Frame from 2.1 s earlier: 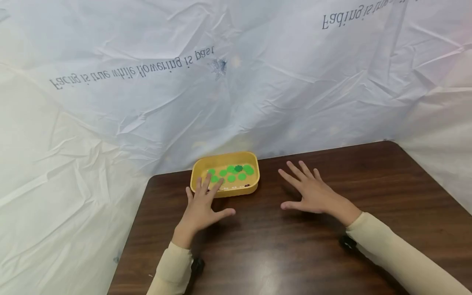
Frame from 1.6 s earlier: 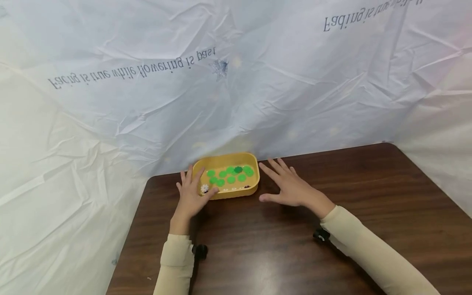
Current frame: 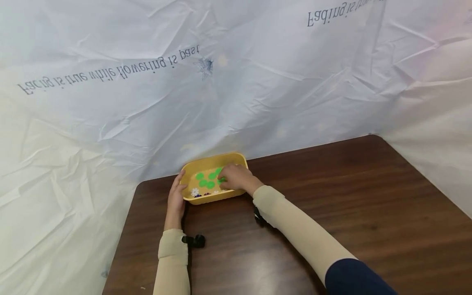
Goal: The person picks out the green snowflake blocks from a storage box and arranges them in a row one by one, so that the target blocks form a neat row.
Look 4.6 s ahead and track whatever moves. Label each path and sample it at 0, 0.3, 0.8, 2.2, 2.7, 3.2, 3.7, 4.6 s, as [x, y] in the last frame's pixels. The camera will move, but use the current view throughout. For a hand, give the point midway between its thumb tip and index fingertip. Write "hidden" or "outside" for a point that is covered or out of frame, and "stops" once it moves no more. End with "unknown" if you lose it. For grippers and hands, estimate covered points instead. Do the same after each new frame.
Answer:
green snowflake block: [223, 180] [222, 182] [224, 182] [224, 180] [223, 181] [223, 182] [224, 179] [232, 175]
left hand: [184, 178] [184, 179] [184, 179] [184, 177] [184, 180] [184, 183] [185, 185] [182, 190]
right hand: [219, 187] [225, 191] [227, 187] [221, 182] [220, 181] [221, 183] [220, 181] [230, 173]

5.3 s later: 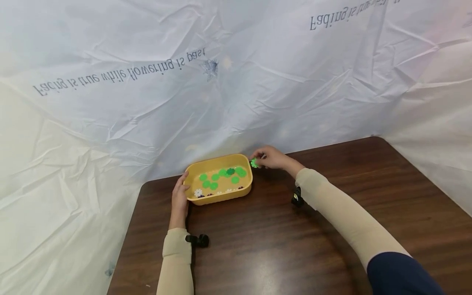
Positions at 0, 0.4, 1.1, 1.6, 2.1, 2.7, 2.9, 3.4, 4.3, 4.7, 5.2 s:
green snowflake block: [254, 163] [263, 169] stops
right hand: [254, 161] [264, 166] [264, 169] [250, 161] [230, 167] [232, 180] [232, 177] [235, 176] [234, 181] [233, 183] [231, 183]

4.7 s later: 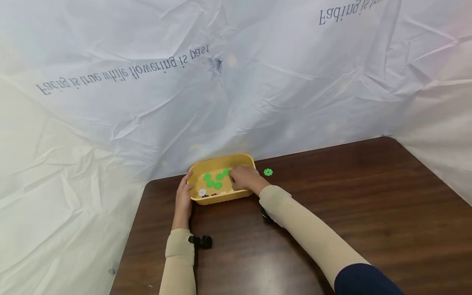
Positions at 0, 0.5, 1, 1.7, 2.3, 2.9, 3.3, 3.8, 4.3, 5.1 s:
green snowflake block: hidden hidden [233, 178] [232, 179] [231, 177] [231, 177] [231, 177] [232, 174] [244, 166] [273, 164]
right hand: [237, 185] [235, 185] [231, 186] [232, 185] [232, 183] [229, 180] [228, 180] [227, 178] [241, 172] [271, 171]

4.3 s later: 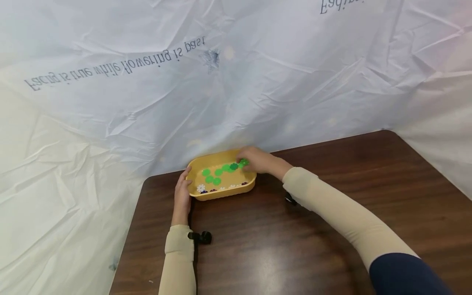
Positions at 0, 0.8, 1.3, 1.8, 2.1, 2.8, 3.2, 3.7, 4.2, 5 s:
green snowflake block: [243, 162] [272, 160] [279, 163] [279, 165] stops
green snowflake block: hidden [246, 169] [246, 169] [246, 169] [246, 169] hidden hidden hidden [238, 169] [236, 169]
right hand: [240, 169] [271, 166] [278, 171] [277, 171] [269, 165] [244, 170] [241, 174] [242, 175] [239, 173] [239, 173]

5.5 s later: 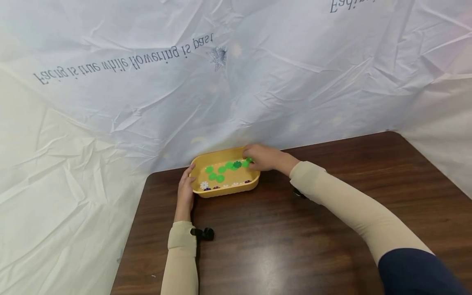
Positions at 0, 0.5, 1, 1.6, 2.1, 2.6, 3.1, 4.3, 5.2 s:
green snowflake block: [249, 161] [269, 156] [286, 161] [292, 164] stops
green snowflake block: [246, 165] [246, 165] [246, 165] [246, 165] [246, 165] hidden hidden [242, 167] [266, 155]
right hand: [248, 164] [268, 161] [285, 166] [291, 170] [282, 165] [245, 169] [244, 174] [244, 174] [265, 162]

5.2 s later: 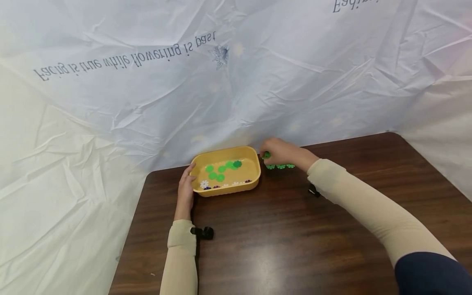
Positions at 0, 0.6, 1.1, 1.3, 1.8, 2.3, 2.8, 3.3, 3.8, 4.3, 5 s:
green snowflake block: [266, 155] [285, 156] [296, 157] [301, 158] [302, 161] [301, 162] [301, 162] [301, 162] [301, 162] [301, 162] hidden
green snowflake block: [221, 178] [221, 178] [221, 178] [221, 178] [221, 178] [221, 178] [221, 178] [220, 177] [230, 175] [232, 171] [253, 164]
right hand: [265, 161] [284, 162] [296, 164] [300, 163] [301, 165] [278, 157] [237, 170] [224, 180] [233, 181] [235, 173] [250, 169]

